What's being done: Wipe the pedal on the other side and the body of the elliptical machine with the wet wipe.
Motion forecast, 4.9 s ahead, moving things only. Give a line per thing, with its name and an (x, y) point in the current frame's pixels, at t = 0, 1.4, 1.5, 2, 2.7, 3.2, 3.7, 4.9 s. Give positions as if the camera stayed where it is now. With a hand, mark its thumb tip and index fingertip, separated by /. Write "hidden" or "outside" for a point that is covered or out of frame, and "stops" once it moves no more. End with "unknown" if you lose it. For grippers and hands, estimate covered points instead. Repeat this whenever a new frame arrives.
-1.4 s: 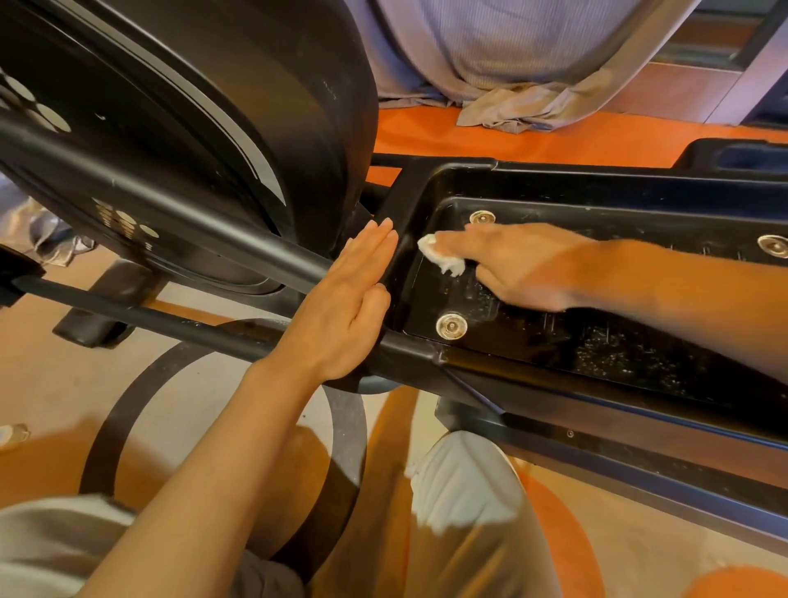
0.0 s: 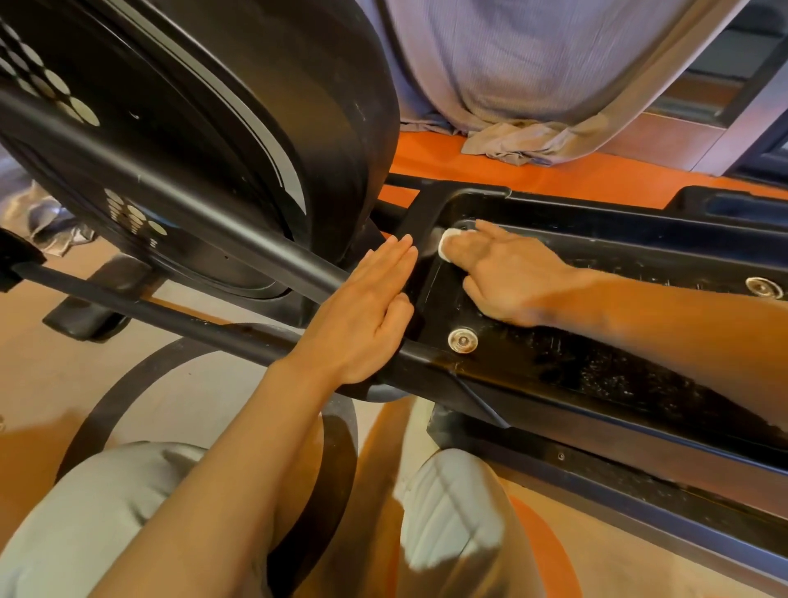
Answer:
white wet wipe: (449, 243) (502, 248) (506, 269) (526, 245) (535, 247) (539, 240) (598, 255) (582, 264)
left hand: (406, 292)/(413, 244) (441, 276)/(441, 223) (439, 277)/(439, 224) (466, 282)/(473, 238) (479, 313)/(490, 260) (489, 318)/(491, 261) (510, 300)/(505, 247) (528, 306)/(517, 257)
right hand: (466, 273)/(440, 248) (524, 276)/(497, 240) (526, 293)/(496, 276) (529, 281)/(525, 238) (538, 271)/(535, 240) (540, 272)/(537, 229) (605, 277)/(586, 239) (593, 287)/(564, 248)

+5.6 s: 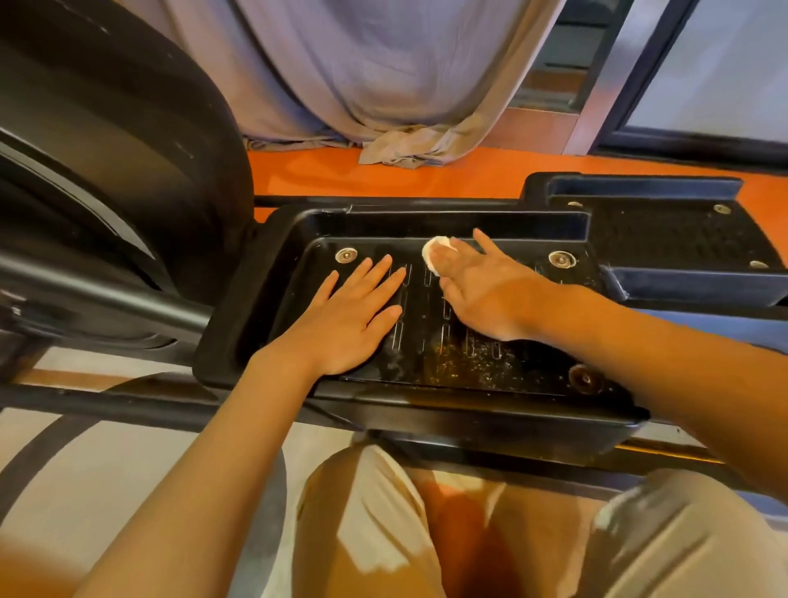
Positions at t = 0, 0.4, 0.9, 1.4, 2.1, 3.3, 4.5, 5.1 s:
white wet wipe: (436, 254) (425, 363) (457, 271) (459, 274) (457, 269) (500, 275) (502, 313) (496, 307)
left hand: (395, 306)/(403, 265) (394, 307)/(401, 265) (395, 306)/(401, 265) (393, 306)/(400, 264) (394, 306)/(401, 264) (395, 307)/(401, 265) (394, 307)/(401, 266) (454, 303)/(452, 257)
right hand: (442, 275)/(429, 237) (458, 385)/(410, 363) (463, 301)/(457, 274) (461, 305)/(443, 272) (477, 294)/(444, 273) (535, 300)/(499, 307) (525, 330)/(493, 307) (509, 324)/(491, 287)

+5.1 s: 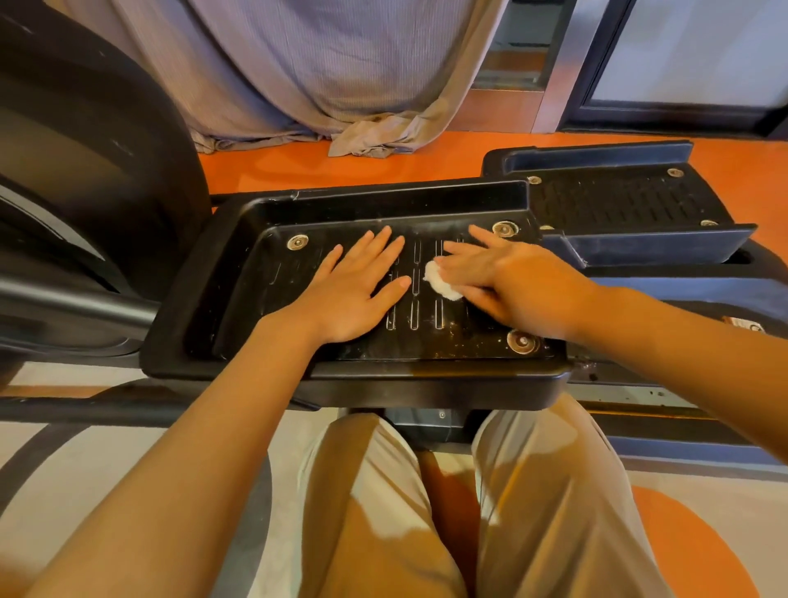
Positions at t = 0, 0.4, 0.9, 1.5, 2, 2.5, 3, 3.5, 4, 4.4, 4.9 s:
white wet wipe: (441, 279) (446, 302) (448, 261) (440, 247) (439, 258) (443, 281) (471, 286) (474, 266) (494, 254) (510, 252) (516, 230)
left hand: (403, 279)/(401, 235) (402, 276)/(398, 234) (402, 277)/(398, 233) (404, 278)/(399, 232) (403, 276)/(401, 230) (402, 269)/(398, 231) (416, 279)/(405, 241) (426, 270)/(407, 233) (468, 276)/(451, 246) stops
right hand: (452, 293)/(437, 260) (462, 301)/(439, 292) (465, 267)/(454, 260) (454, 272)/(437, 249) (459, 277)/(436, 239) (477, 298)/(447, 284) (508, 307)/(465, 283) (517, 317)/(490, 268) (526, 274)/(504, 253) (518, 256)/(518, 259) (524, 251)/(526, 244)

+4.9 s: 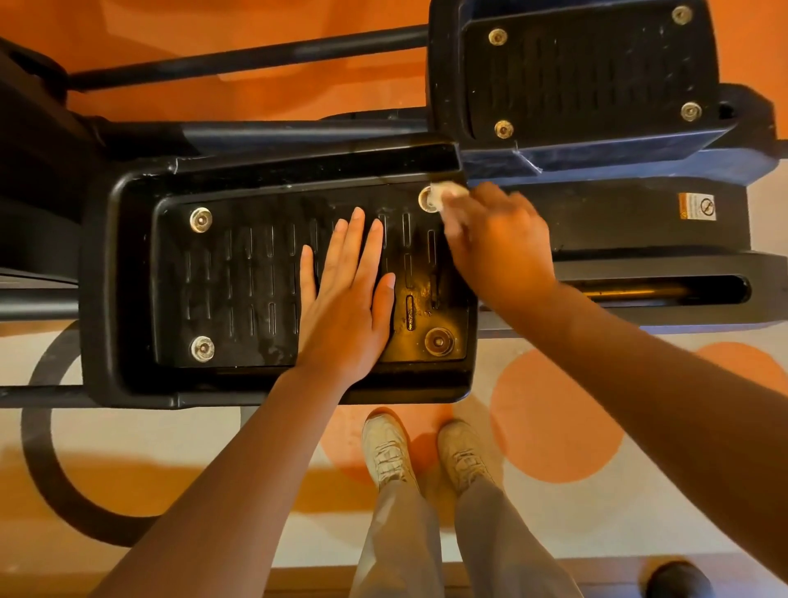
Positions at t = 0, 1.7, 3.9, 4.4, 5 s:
white wet wipe: (446, 195) hidden (329, 340) (321, 338) (245, 336)
left hand: (386, 273)/(373, 221) (341, 306)/(341, 250) (415, 343)/(360, 337) (393, 312)/(350, 328) (317, 299)/(253, 352)
right hand: (452, 225)/(456, 212) (455, 368)/(405, 364) (432, 289)/(377, 275) (424, 284)/(377, 277) (421, 280)/(378, 278)

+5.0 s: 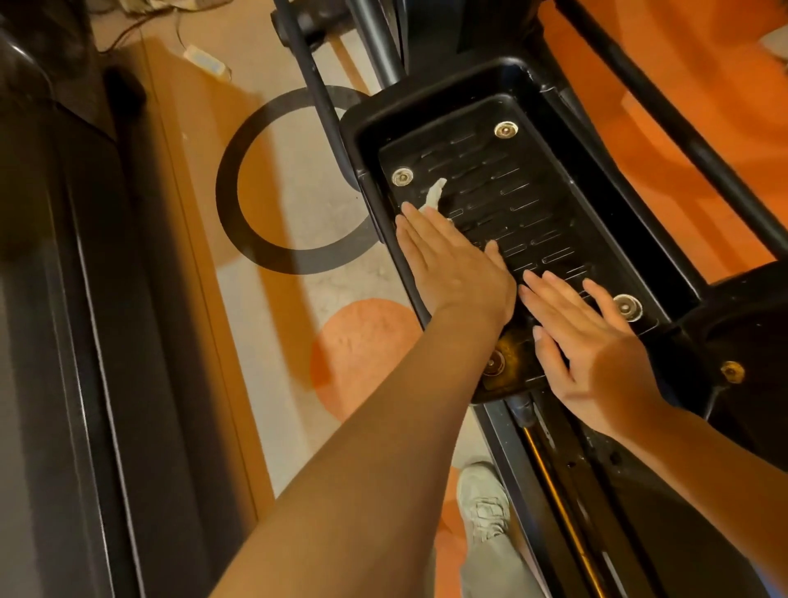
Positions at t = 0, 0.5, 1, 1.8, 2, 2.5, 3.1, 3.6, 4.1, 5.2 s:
white wet wipe: (433, 197) (439, 226) (409, 178) (450, 263) (424, 214) (402, 168) (410, 186) (376, 174) (387, 208) (495, 382)
left hand: (485, 241)/(421, 210) (508, 254)/(433, 232) (470, 203)/(411, 198) (511, 304)/(458, 262) (481, 251)/(423, 221) (450, 196)/(404, 188) (393, 235)/(399, 216) (378, 220)/(387, 169) (399, 240)/(401, 211) (468, 397)/(483, 380)
right hand: (543, 325)/(526, 286) (541, 326)/(526, 286) (539, 323)/(521, 283) (538, 324)/(518, 288) (540, 324)/(520, 286) (537, 322)/(515, 285) (533, 325)/(520, 287) (530, 316)/(514, 284) (526, 312)/(513, 283) (543, 350)/(533, 307)

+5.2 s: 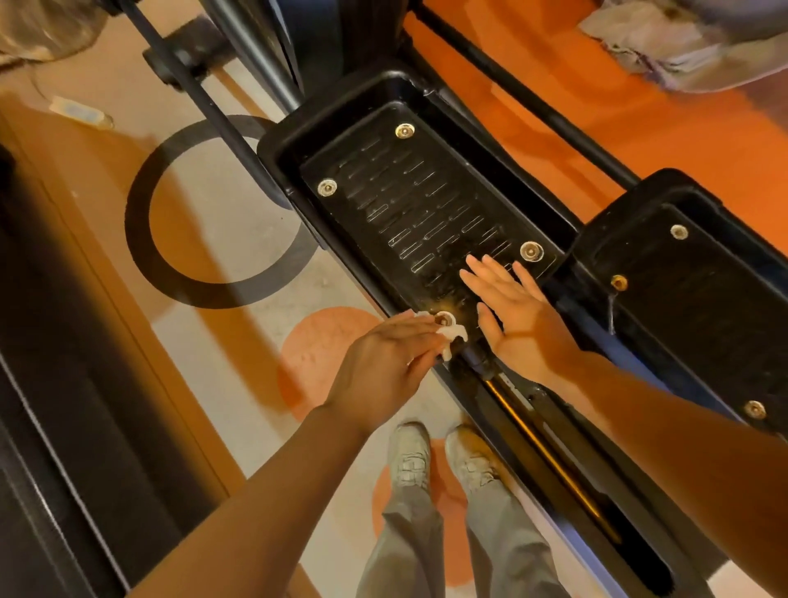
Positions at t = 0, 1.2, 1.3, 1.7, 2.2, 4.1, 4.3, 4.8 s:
white wet wipe: (452, 337) (556, 451) (555, 451) (528, 409) (532, 336) (539, 349) (555, 330) (561, 361)
left hand: (434, 355)/(442, 338) (538, 450)/(550, 420) (540, 446)/(553, 418) (505, 405)/(519, 399) (520, 330)/(528, 326) (490, 345)/(494, 331) stops
right hand: (481, 302)/(465, 271) (624, 486)/(602, 439) (628, 492)/(602, 444) (574, 445)/(563, 413) (553, 371)/(554, 348) (546, 364)/(537, 343) (551, 345)/(551, 321) (562, 380)/(558, 357)

